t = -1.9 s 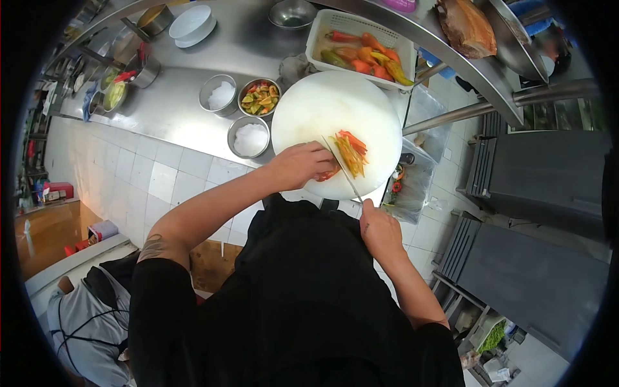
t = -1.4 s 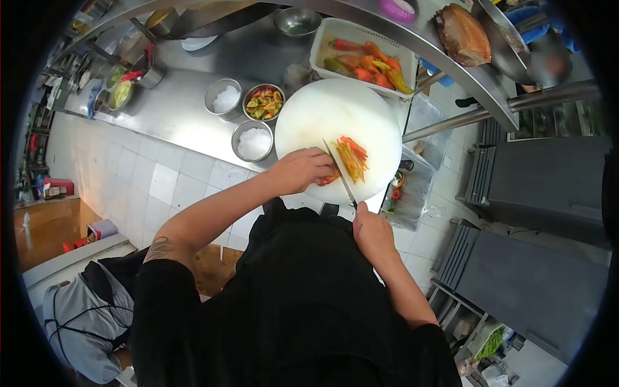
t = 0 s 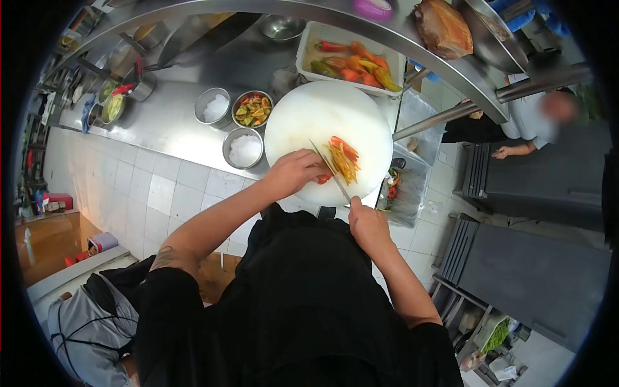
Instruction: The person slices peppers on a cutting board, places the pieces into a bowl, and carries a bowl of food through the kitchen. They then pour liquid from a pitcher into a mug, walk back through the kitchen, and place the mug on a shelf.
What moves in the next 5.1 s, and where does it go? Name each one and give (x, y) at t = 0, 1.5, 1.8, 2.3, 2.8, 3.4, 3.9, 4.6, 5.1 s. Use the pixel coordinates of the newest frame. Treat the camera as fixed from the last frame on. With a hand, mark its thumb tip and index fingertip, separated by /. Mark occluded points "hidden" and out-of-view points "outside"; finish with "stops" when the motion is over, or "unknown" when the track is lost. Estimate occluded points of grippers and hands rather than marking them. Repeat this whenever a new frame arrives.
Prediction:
red-handled kitchen knife: (332, 173) (323, 168) (319, 164) (328, 169) (323, 162) (321, 160) (320, 163) (315, 161) (339, 162)
piece of pepper: (321, 176) (320, 172) (318, 171) (324, 172) (324, 171) (320, 167) (317, 164) hidden hidden
left hand: (315, 180)/(324, 172) (312, 174)/(316, 170) (312, 175)/(315, 170) (316, 170)/(318, 166) (315, 170)/(316, 165) (312, 166)/(312, 163) (308, 166)/(310, 163) (307, 168)/(307, 165) (310, 175)/(314, 171)
right hand: (354, 211)/(357, 209) (333, 207)/(337, 205) (330, 207)/(336, 204) (344, 210)/(349, 207) (340, 204)/(342, 201) (338, 200)/(341, 197) (341, 202)/(345, 197) (337, 195)/(340, 190) (356, 202)/(360, 191)

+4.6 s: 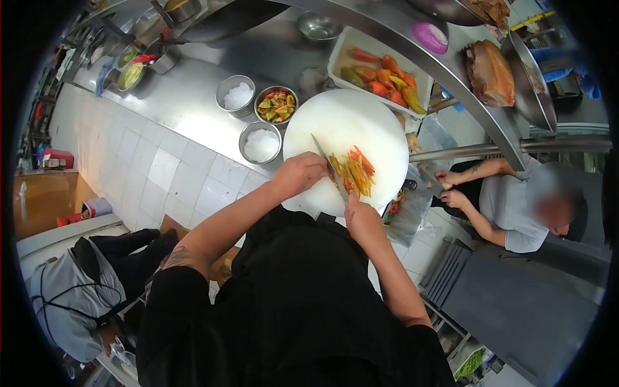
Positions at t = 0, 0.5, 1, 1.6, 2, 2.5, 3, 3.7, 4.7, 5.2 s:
red-handled kitchen knife: (332, 170) (357, 177) (358, 205) (367, 207) (407, 224) (406, 210) (395, 190) (356, 191) (342, 225) (282, 169)
bunch of red and yellow pepper strips: (356, 172) (356, 172) (356, 172) (356, 172) (357, 185) (356, 183) (320, 126) (242, 94) (238, 97) (238, 97)
left hand: (323, 176)/(324, 173) (325, 183)/(330, 180) (344, 209)/(353, 192) (351, 191)/(359, 165) (340, 185)/(384, 187) (352, 186)/(363, 177) (331, 130)/(332, 107) (247, 94)/(237, 82) (342, 183)/(358, 179) (286, 119)/(298, 109)
right hand: (347, 208)/(352, 202) (366, 218)/(371, 208) (361, 236)/(368, 228) (370, 244)/(378, 233) (397, 250)/(406, 242) (398, 242)/(405, 234) (392, 227)/(398, 219) (346, 233)/(354, 228) (339, 245)/(335, 255) (286, 203)/(287, 216)

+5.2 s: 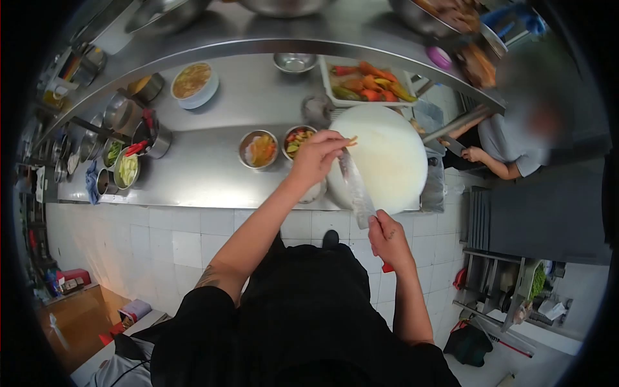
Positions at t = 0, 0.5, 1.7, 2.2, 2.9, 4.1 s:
red-handled kitchen knife: (359, 193) (353, 166) (302, 178) stops
white bowl of stew on a plate: (194, 83) (194, 83) (196, 81) (201, 83) (176, 137) (70, 201)
left hand: (337, 152)/(346, 141) (231, 140)/(232, 129) (176, 93)/(172, 103) (178, 96)/(178, 103) (147, 159)/(156, 160) (59, 220)/(66, 216)
right hand: (370, 219)/(374, 229) (369, 211)/(375, 194) (217, 61)/(220, 69) (225, 66)/(221, 72) (199, 112)/(199, 114) (69, 186)/(74, 180)

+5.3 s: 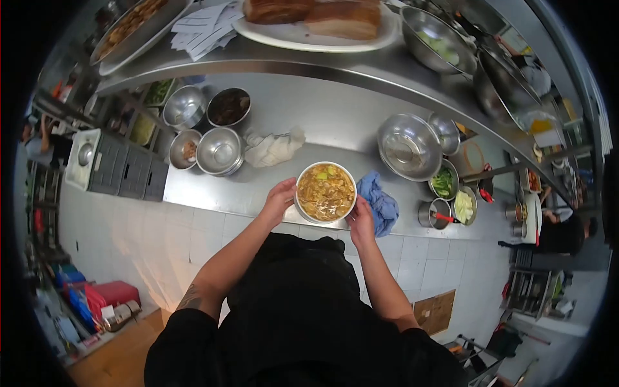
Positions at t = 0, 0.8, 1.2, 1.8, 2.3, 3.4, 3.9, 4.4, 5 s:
white bowl of stew on a plate: (325, 193) (322, 191) (322, 191) (325, 190) (324, 188) (226, 221) (94, 224) (54, 232) (42, 237)
white cloth: (274, 147) (286, 140) (286, 133) (280, 131) (280, 131) (280, 131) hidden hidden hidden
left hand: (296, 188)/(296, 181) (274, 151)/(276, 138) (270, 141)/(272, 131) (291, 175)/(289, 172) (296, 180)/(294, 171) (197, 224)/(204, 212) (82, 239)/(90, 234) (51, 249)/(55, 252) (41, 250)/(43, 252)
right hand: (359, 200)/(354, 194) (396, 267)/(395, 265) (380, 240)/(377, 239) (350, 204)/(347, 201) (352, 200)/(354, 197) (260, 223)/(266, 211) (98, 211)/(103, 205) (50, 215)/(52, 216) (39, 224)/(41, 225)

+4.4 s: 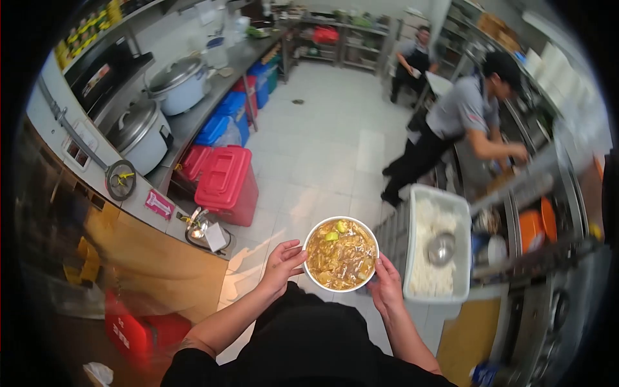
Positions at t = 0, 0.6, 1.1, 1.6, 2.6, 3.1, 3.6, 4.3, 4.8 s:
white bowl of stew on a plate: (340, 254) (317, 101) (297, 56) (271, 43) (251, 48) (250, 48) (250, 48) hidden hidden
left hand: (305, 252)/(299, 243) (295, 96)/(290, 100) (282, 57)/(279, 60) (260, 44)/(258, 46) (251, 48)/(250, 52) (264, 70)/(264, 75) (306, 111)/(310, 116) (315, 123)/(317, 120) (367, 236)/(369, 234)
right hand: (378, 260)/(373, 251) (339, 97)/(337, 99) (311, 49)/(310, 52) (282, 37)/(281, 39) (252, 42)/(251, 45) (270, 46)/(272, 49) (231, 76)/(223, 78) (252, 148)/(250, 154) (239, 183)/(239, 180)

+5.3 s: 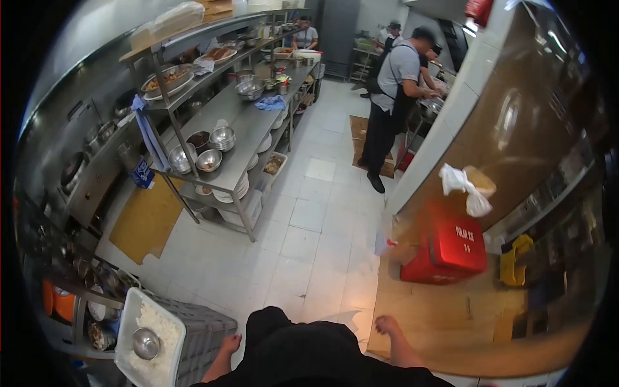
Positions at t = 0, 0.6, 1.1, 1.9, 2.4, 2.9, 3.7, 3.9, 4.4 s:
white mug with colorful stripes: hidden hidden hidden (275, 33) (282, 29) (279, 71) (232, 261) (244, 331) outside
left hand: (240, 333)/(238, 339) (253, 202)/(251, 202) (287, 127)/(288, 127) (270, 110)/(269, 111) (324, 171)/(327, 173) (287, 196)/(286, 201) (379, 220)/(382, 220) (359, 239)/(360, 235) outside
right hand: (376, 326)/(375, 324) (341, 255)/(343, 259) (358, 175)/(362, 178) (273, 31)/(276, 32) (287, 29)/(287, 33) (287, 68)/(288, 71) (224, 243)/(227, 239) (231, 316)/(233, 310) outside

